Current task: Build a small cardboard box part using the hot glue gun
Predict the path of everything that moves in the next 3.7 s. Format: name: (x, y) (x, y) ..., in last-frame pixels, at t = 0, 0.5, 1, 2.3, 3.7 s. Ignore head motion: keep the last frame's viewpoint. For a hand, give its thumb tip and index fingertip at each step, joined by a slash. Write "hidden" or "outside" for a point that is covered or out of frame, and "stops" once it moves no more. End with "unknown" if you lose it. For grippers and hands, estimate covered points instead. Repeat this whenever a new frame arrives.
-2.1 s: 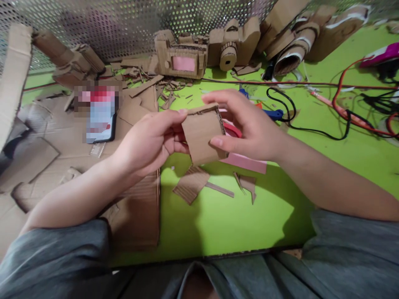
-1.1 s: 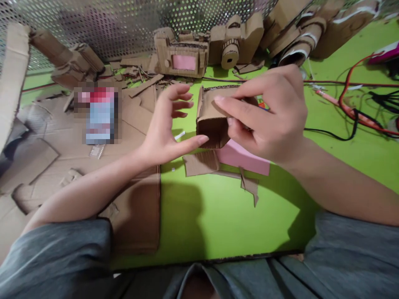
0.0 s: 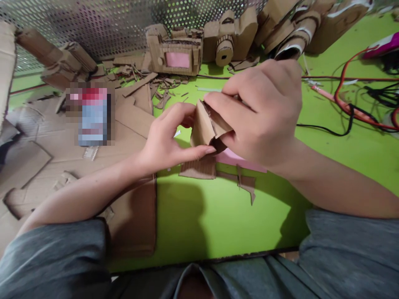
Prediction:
small cardboard box part: (208, 129) (207, 126) hidden (186, 136) (186, 149)
blue hot glue gun: hidden hidden (247, 107) (279, 87) (279, 111)
right hand: (208, 91)/(197, 114) (208, 96)/(197, 104) (248, 117)/(241, 104) (241, 123)/(228, 113) (254, 151)/(245, 139)

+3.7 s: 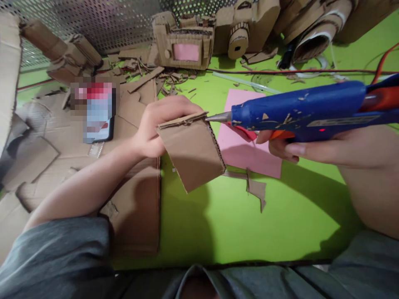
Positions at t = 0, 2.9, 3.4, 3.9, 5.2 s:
small cardboard box part: (193, 151) hidden hidden hidden (207, 148)
blue hot glue gun: (305, 112) (304, 128) (304, 130) (295, 132) (263, 96)
right hand: (270, 157)/(261, 143) (252, 150)/(271, 146) (256, 150)/(276, 151) (257, 154)/(276, 150) (258, 119)/(261, 107)

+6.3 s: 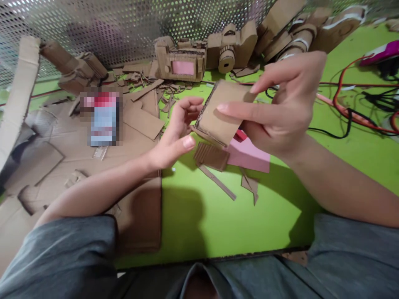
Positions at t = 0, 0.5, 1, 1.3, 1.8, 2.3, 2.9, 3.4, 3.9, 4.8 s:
small cardboard box part: (221, 114) (214, 120) (208, 116) (210, 120) (212, 121) (213, 120) (213, 119) (210, 116) stops
left hand: (185, 141)/(201, 101) (197, 161)/(202, 79) (207, 159)/(188, 73) (209, 164)/(203, 77) (213, 162)/(205, 80) (213, 163)/(210, 85) (208, 165)/(210, 88) (198, 164)/(199, 87) (201, 154)/(209, 87) (200, 161)/(196, 90)
right hand: (231, 107)/(216, 111) (229, 108)/(212, 99) unknown

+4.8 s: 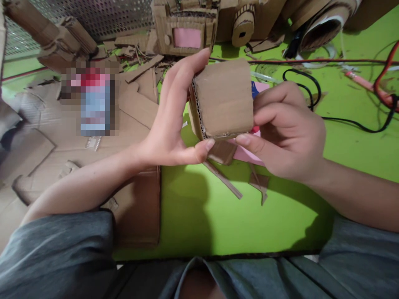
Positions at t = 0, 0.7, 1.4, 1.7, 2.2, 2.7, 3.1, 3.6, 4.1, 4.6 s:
left hand: (204, 158)/(204, 59) (209, 152)/(219, 55) (208, 151)/(220, 52) (204, 145)/(218, 52) (204, 146)/(219, 55) (196, 179)/(207, 57) (198, 168)/(205, 57) (204, 160)/(215, 58) (207, 148)/(220, 55) (204, 149)/(214, 46)
right hand: (225, 145)/(241, 138) (232, 135)/(224, 128) (228, 135)/(239, 135) (225, 150)/(235, 132) (221, 155)/(239, 138) unknown

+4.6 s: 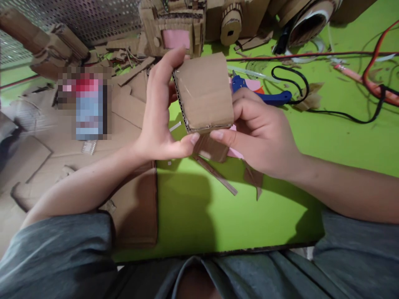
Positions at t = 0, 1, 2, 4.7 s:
left hand: (194, 147)/(193, 46) (198, 141)/(193, 50) (203, 151)/(188, 55) (192, 171)/(177, 59)
right hand: (207, 130)/(225, 137) (212, 129)/(211, 141) (207, 136)/(206, 144) (211, 147)/(226, 135)

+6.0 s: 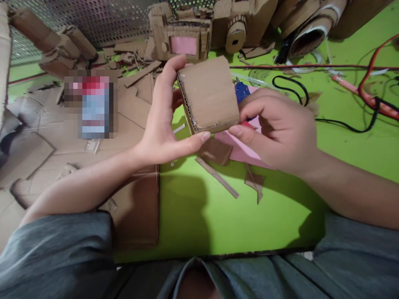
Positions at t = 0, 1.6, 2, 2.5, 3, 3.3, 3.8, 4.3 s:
small cardboard box part: (209, 96) (185, 133) (195, 134) (219, 130) (210, 130) (212, 132) (214, 137) (214, 131)
left hand: (194, 155)/(184, 59) (172, 81)/(202, 94) (180, 84)/(210, 97) (198, 128)/(203, 94) (190, 147)/(189, 112) (191, 148)/(189, 115) (190, 151)/(190, 118) (182, 130)/(185, 102)
right hand: (223, 129)/(237, 132) (233, 105)/(221, 112) (217, 112)/(204, 105) (205, 109)/(188, 90) (216, 142)/(212, 119) (211, 148)/(210, 123) (191, 114)/(193, 122) (221, 89)/(212, 82)

